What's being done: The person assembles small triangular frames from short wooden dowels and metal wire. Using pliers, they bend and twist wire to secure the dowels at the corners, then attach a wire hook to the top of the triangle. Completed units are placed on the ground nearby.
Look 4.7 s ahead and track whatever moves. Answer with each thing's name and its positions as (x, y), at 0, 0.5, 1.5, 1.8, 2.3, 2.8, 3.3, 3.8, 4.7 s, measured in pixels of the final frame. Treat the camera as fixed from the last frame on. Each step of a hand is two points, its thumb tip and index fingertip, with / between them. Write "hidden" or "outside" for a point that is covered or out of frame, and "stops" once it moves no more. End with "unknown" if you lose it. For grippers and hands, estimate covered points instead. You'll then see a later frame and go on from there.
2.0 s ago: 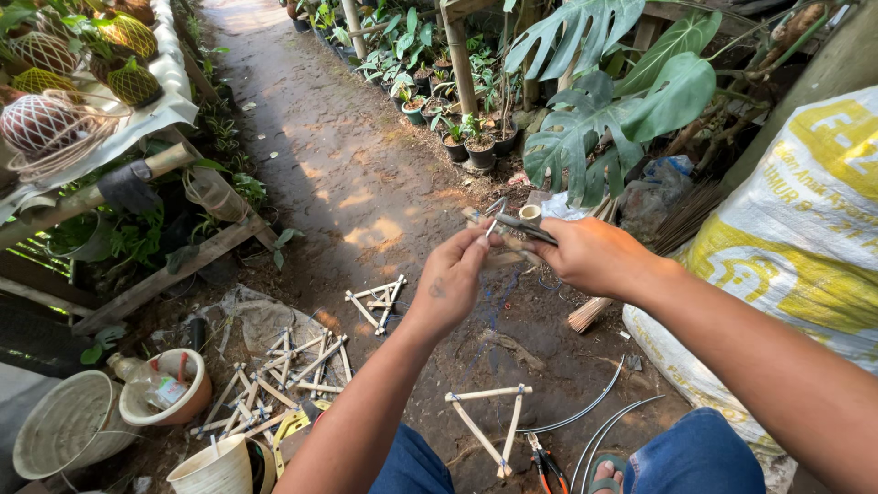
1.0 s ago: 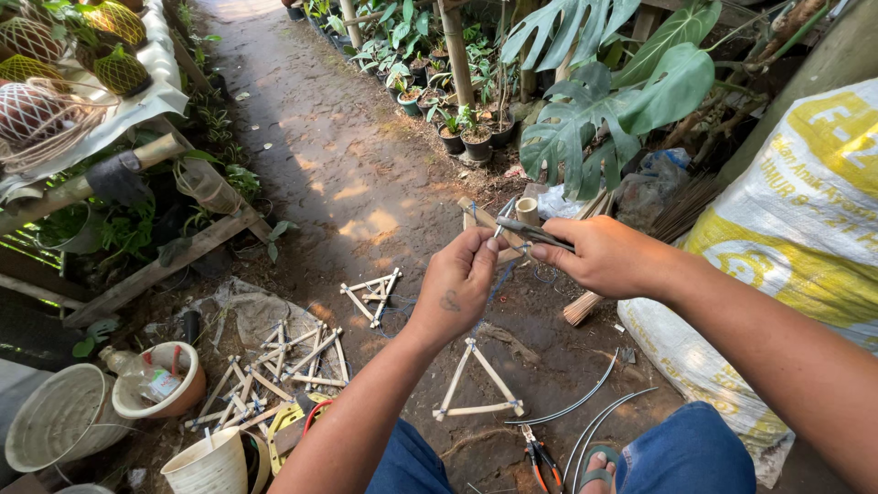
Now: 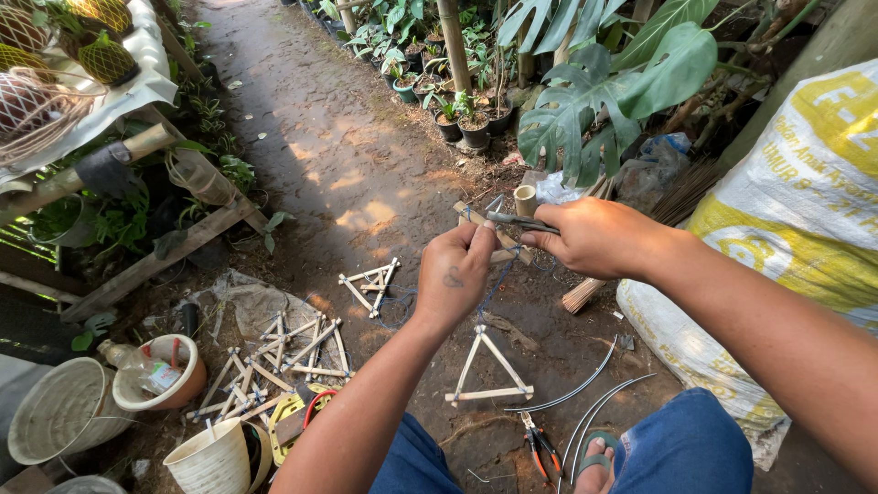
grey metal pliers: (521, 222) (513, 213) (499, 204) (507, 199) (515, 203) (549, 200) (530, 235) (528, 244) (534, 254)
thick wooden triangle frame: (497, 236) (497, 237) (500, 244) (506, 240) (497, 238) (457, 221) (433, 241) (439, 243) (475, 265)
thin dowel triangle frame: (487, 373) (477, 371) (489, 367) (500, 369) (489, 380) (471, 374) (460, 387) (457, 414) (462, 379)
metal wire hook: (491, 211) (487, 202) (468, 205) (473, 203) (485, 210) (456, 203) (490, 215) (493, 233) (497, 253)
left hand: (488, 225)/(493, 247) (483, 214)/(486, 239) (472, 216)/(487, 235) (465, 222)/(488, 231) (485, 228)/(491, 235) (462, 230)/(473, 219) (491, 260)/(481, 224) (498, 254)/(485, 253) (491, 275)/(496, 264)
right hand: (527, 240)/(547, 234) (529, 229)/(544, 221) (538, 202)/(546, 202) (551, 197)/(554, 191) (549, 198)/(555, 194) (553, 237)/(562, 246) (560, 263)/(541, 212) (579, 252)/(546, 222) (576, 272)/(537, 240)

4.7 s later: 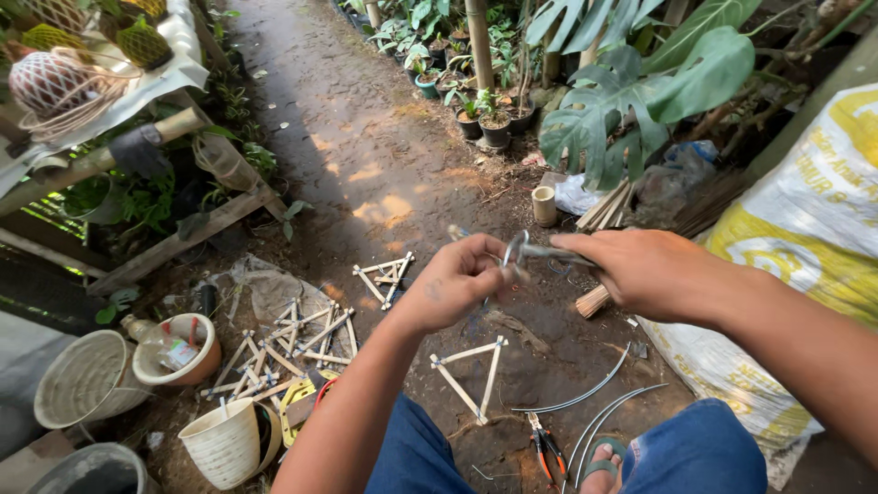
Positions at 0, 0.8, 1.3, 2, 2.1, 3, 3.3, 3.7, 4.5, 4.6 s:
grey metal pliers: (551, 252) (555, 109) (573, 50) (559, 14) outside (628, 130) (649, 120) (633, 134) (611, 138) (597, 146)
thick wooden triangle frame: (491, 261) (578, 264) (592, 224) (543, 208) (536, 202) (537, 193) (543, 195) (552, 194) (578, 224) (581, 232)
thin dowel triangle frame: (473, 373) (534, 445) (539, 422) (479, 413) (480, 414) (519, 393) (512, 389) (509, 410) (543, 398) (545, 396)
metal wire hook: (514, 250) (529, 218) (533, 185) hidden hidden hidden (527, 146) (528, 146) (542, 201) (539, 217)
left hand: (507, 271)/(512, 260) (491, 219)/(532, 203) (549, 240)/(540, 180) (543, 113)/(556, 68) (551, 100)/(563, 57) (553, 106)/(557, 93) (565, 101)/(561, 96) (563, 86)/(562, 81) (528, 170)/(547, 154) (529, 208)/(551, 187)
right hand: (594, 273)/(555, 239) (542, 171)/(557, 188) (558, 126)/(576, 129) (552, 88)/(569, 84) (578, 55)/(590, 62) (608, 147)/(595, 163) (619, 141)/(609, 154) (612, 150)/(590, 149) (583, 179)/(587, 166) (574, 184)/(570, 173)

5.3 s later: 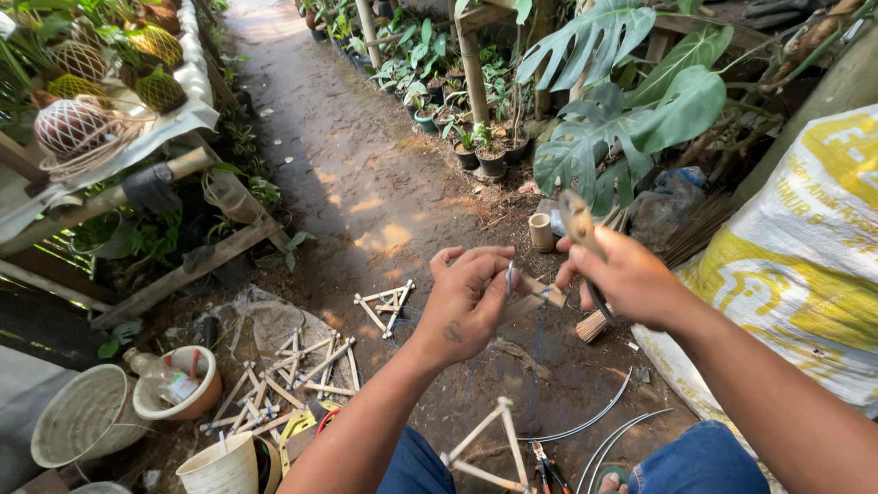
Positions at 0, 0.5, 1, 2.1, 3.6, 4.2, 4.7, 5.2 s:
grey metal pliers: (580, 231) (550, 298) (548, 308) (562, 325) (546, 317) stops
thick wooden triangle frame: (532, 291) (444, 276) (448, 293) (465, 303) hidden hidden hidden hidden
thin dowel triangle frame: (494, 450) (462, 423) (461, 406) (485, 432) (478, 454) stops
metal wire hook: (510, 276) (516, 284) (521, 296) (529, 310) (520, 307) (518, 311) hidden hidden
left hand: (511, 279)/(522, 287) (509, 287)/(503, 292) (513, 300)/(510, 308) (518, 313)/(520, 320) (511, 324)/(512, 323) (515, 329)/(518, 315) stops
right hand: (574, 252)/(561, 250) (572, 332)/(549, 273) (573, 339)/(543, 280) (594, 354)/(573, 316) (578, 343)/(557, 289) (585, 332)/(557, 287) (584, 348)/(559, 303) (594, 348)/(557, 298)

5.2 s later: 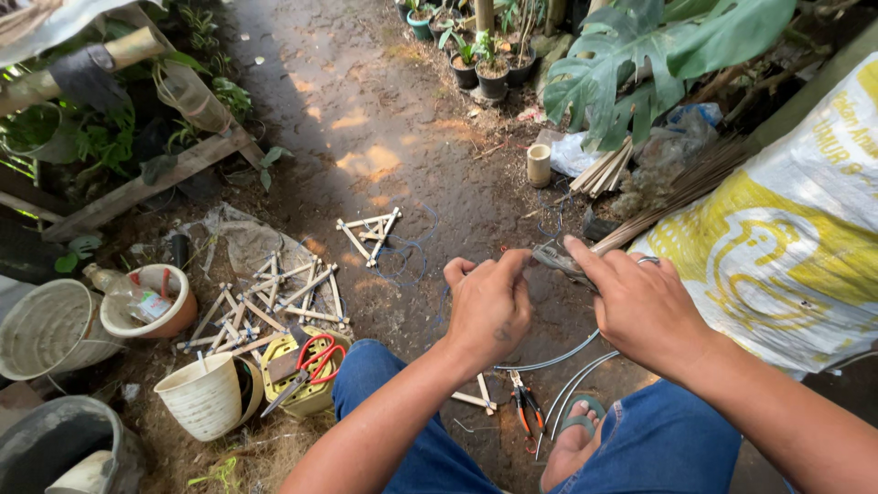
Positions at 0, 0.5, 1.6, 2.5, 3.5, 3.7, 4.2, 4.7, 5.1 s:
grey metal pliers: (562, 261) (562, 256) (566, 267) (587, 224) (590, 331) (580, 335) (577, 336) (578, 351) (568, 353)
thick wooden triangle frame: hidden hidden (525, 284) (526, 249) (485, 362) (482, 378) (481, 372) (471, 378) (468, 389)
thin dowel triangle frame: (475, 394) (475, 393) (473, 379) (495, 388) (466, 416) (466, 423) (459, 422) (451, 414) (445, 415)
metal wire hook: hidden hidden (540, 242) (514, 222) (513, 288) (527, 302) (533, 300) (539, 325) (533, 332)
left hand: (521, 274)/(530, 256) (521, 272)/(530, 253) (516, 274)/(528, 258) (509, 207)/(516, 195) (514, 286)/(504, 323) (525, 309)/(514, 345) (526, 314)/(515, 343) (526, 335)/(507, 357) (519, 337)/(498, 358)
right hand: (606, 297)/(573, 241) (604, 292)/(574, 232) (598, 303)/(571, 245) (537, 245)/(550, 246) (613, 349)/(562, 347) (603, 356)/(553, 354) (599, 358)/(549, 356) (604, 371)/(573, 395) (586, 380)/(575, 394)

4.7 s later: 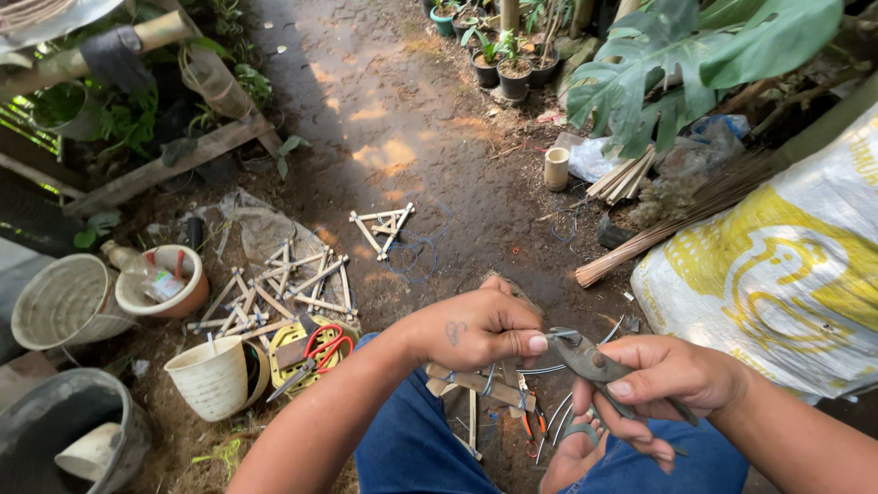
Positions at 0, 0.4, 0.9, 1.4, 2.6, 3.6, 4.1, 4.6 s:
grey metal pliers: (593, 364) (581, 364) (589, 359) (593, 365) (580, 340) (573, 296) (578, 282) (710, 137)
thick wooden triangle frame: (483, 384) (479, 395) (482, 399) (481, 401) (489, 394) (514, 368) (533, 357) (629, 243)
thin dowel triangle frame: (461, 420) (455, 420) (454, 414) (456, 417) (449, 415) (443, 414) (454, 411) (516, 410)
metal wire hook: (554, 335) (547, 341) (554, 331) (556, 335) (546, 328) (544, 289) (553, 275) (657, 149)
left hand: (542, 345)/(520, 365) (534, 346)/(511, 365) (540, 342)/(508, 363) (543, 344)/(514, 374) (536, 329)/(521, 357) (524, 312)/(545, 308) (535, 283)/(548, 290) (621, 204)/(637, 214)
right hand: (620, 386)/(585, 408) (599, 393)/(587, 406) (617, 378)/(592, 400) (625, 387)/(596, 408) (597, 371)/(595, 359) (589, 310)/(583, 293) (596, 291)/(591, 265) (744, 124)/(735, 81)

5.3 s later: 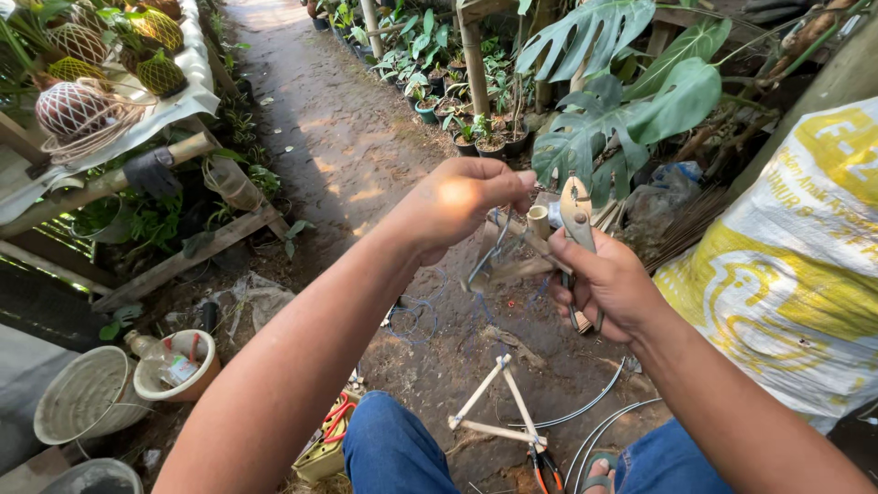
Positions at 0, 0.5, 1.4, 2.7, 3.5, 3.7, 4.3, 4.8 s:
grey metal pliers: (576, 226) (613, 218) (616, 132) (535, 284) (556, 284) stops
thick wooden triangle frame: (519, 251) (534, 208) (518, 201) (498, 297) (495, 337) (497, 338) (495, 339) (488, 330)
thin dowel triangle frame: (499, 408) (491, 436) (504, 358) (478, 362) (474, 412) (493, 402) (465, 446) (471, 423)
metal wire hook: (499, 236) (538, 183) (530, 158) (493, 244) (519, 274) (515, 277) stops
left hand: (526, 175)/(521, 207) (532, 142)/(527, 141) (534, 105)/(505, 151) (482, 265)/(486, 244) (486, 300)/(497, 285) (486, 300)/(497, 283) (483, 298)/(495, 277) (458, 281)/(473, 268)
right hand: (562, 240)/(553, 247) (597, 229)/(583, 236) (568, 163)/(583, 152) (518, 317)/(509, 301) (579, 314)/(549, 256) stops

